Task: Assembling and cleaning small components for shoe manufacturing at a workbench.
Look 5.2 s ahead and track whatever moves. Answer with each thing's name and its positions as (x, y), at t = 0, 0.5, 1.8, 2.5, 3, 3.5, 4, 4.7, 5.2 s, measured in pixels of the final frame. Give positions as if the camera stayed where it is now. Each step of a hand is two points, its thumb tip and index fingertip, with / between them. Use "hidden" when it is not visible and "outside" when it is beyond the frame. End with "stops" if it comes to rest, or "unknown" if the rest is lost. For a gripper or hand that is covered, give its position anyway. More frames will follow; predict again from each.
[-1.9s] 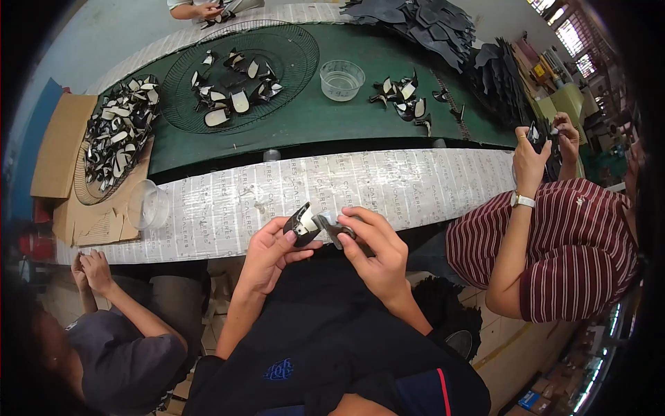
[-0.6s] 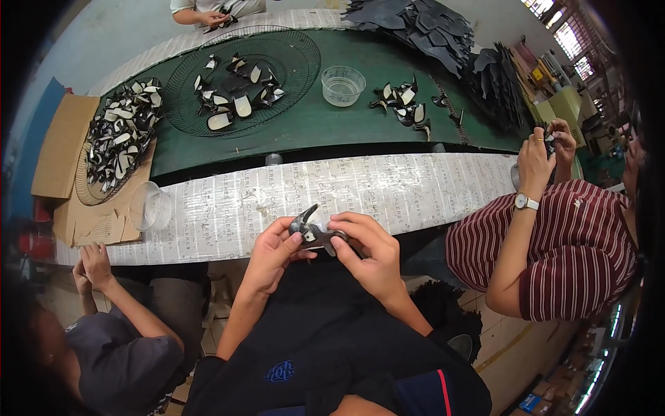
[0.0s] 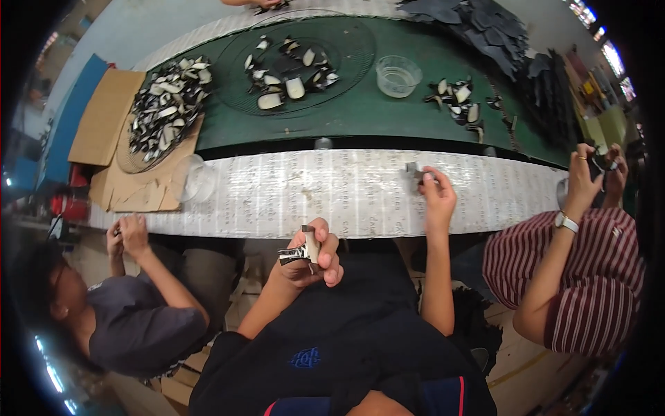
metal clip tool with white pad: (416, 176) (425, 185) (423, 176) (418, 176) (420, 173) (428, 173) (418, 192) (370, 237) (379, 250)
black and white shoe heel piece: (302, 251) (358, 232) (342, 242) hidden hidden hidden hidden hidden hidden
black and white shoe heel piece: (434, 99) (434, 99) (434, 99) (434, 99) (441, 110) (341, 159) (345, 211) (351, 223) (355, 224)
left hand: (303, 242)/(321, 230) (348, 229)/(363, 218) (334, 237)/(347, 224) (364, 64)/(357, 44) (437, 108)/(437, 105) (338, 145)/(351, 147) (343, 224)/(347, 206) (348, 233)/(355, 217) (348, 231)/(358, 217)
right hand: (427, 176)/(424, 169) (440, 192)/(437, 182) (434, 178)/(433, 170) (428, 178)/(424, 171) (428, 175)/(424, 169) (440, 176)/(439, 167) (433, 199)/(430, 185) (376, 254)/(373, 239) (394, 257)/(389, 240)

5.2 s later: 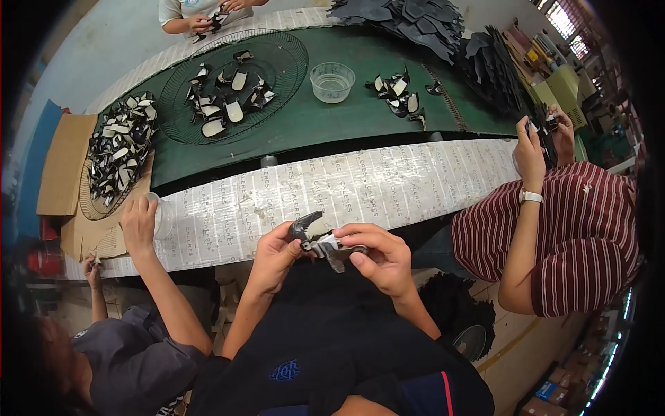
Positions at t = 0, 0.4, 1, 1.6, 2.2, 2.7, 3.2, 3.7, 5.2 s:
metal clip tool with white pad: (335, 251) (336, 230) (338, 219) (350, 223) (345, 221) (340, 230) (341, 225) (345, 219) (329, 230)
left hand: (303, 238)/(311, 224) (306, 237)/(314, 224) (310, 236)/(315, 223) (296, 231)/(311, 224) (311, 237)/(318, 222) (300, 229)/(312, 223) (297, 225)/(307, 222) stops
right hand: (351, 254)/(342, 239) (350, 239)/(343, 222) (344, 231)/(339, 215) (361, 230)/(363, 210) (345, 236)/(343, 218) (350, 240)/(351, 219) (346, 235)/(347, 217) (352, 231)/(353, 214) (340, 240)/(341, 222)

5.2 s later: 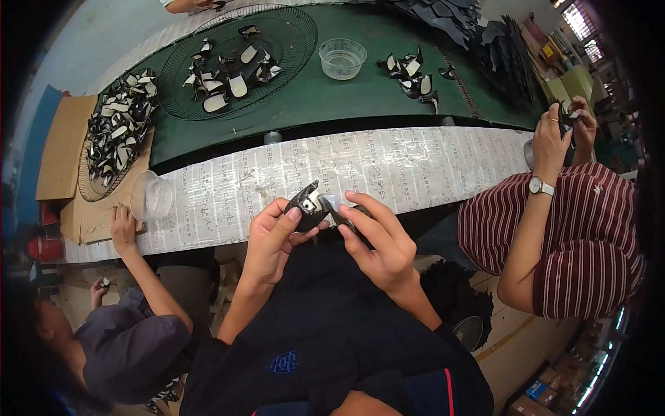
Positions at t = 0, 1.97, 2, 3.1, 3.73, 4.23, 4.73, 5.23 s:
metal clip tool with white pad: (335, 213) (369, 165) (367, 165) (378, 159) (375, 153) (379, 154) (365, 146) (368, 150)
black and white shoe heel piece: (309, 206) (262, 248) (263, 245) hidden hidden hidden hidden hidden
black and white shoe heel piece: (390, 64) (390, 64) (390, 64) (390, 64) (375, 64) (317, 112) (313, 95) (309, 79)
black and white shoe heel piece: hidden hidden hidden hidden hidden (333, 122) (336, 112) (340, 101)
left hand: (295, 208)/(304, 210) (247, 234)/(276, 231) (253, 234)/(283, 230) (268, 36)/(221, 41) (372, 66)/(368, 58) (315, 108)/(312, 106) (286, 139)/(267, 115) (300, 82)/(301, 67)
right hand: (345, 225)/(347, 205) (385, 162)/(377, 155) (384, 162)/(376, 155) (397, 160)/(388, 152) (391, 156)/(383, 147) (395, 157)/(388, 148) (384, 144)/(374, 136) (385, 149)/(377, 141)

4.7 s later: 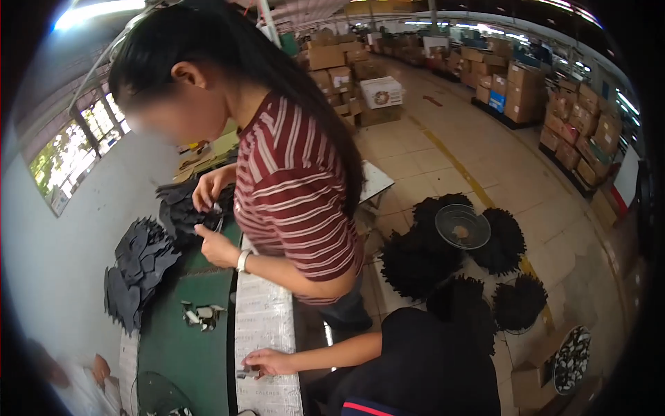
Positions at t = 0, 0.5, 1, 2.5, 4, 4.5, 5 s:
metal clip tool with white pad: (248, 372) (252, 371) (258, 357) (281, 399) outside outside (276, 409)
black and white shoe heel piece: (209, 390) (197, 387) (201, 370) outside stops
black and white shoe heel piece: (224, 379) (217, 374) (210, 369) hidden hidden hidden hidden
left hand: outside (199, 393)/(187, 388) (215, 376)/(201, 370) outside outside outside outside
right hand: (248, 359)/(242, 363) (252, 359)/(246, 362) (258, 346)/(252, 349) (284, 391)/(274, 390) (286, 414)/(271, 413) (286, 415)/outside (280, 404)/(265, 400)

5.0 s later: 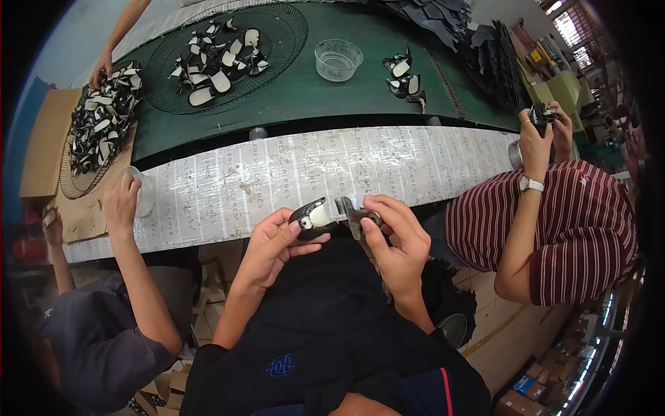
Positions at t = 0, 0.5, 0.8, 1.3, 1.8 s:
metal clip tool with white pad: (353, 216) (331, 220) (337, 209) (337, 224) (332, 216)
right hand: (364, 221)/(369, 202) (339, 234)/(339, 214) (343, 224)/(344, 206) (346, 231)/(349, 209) (340, 225)/(341, 206)

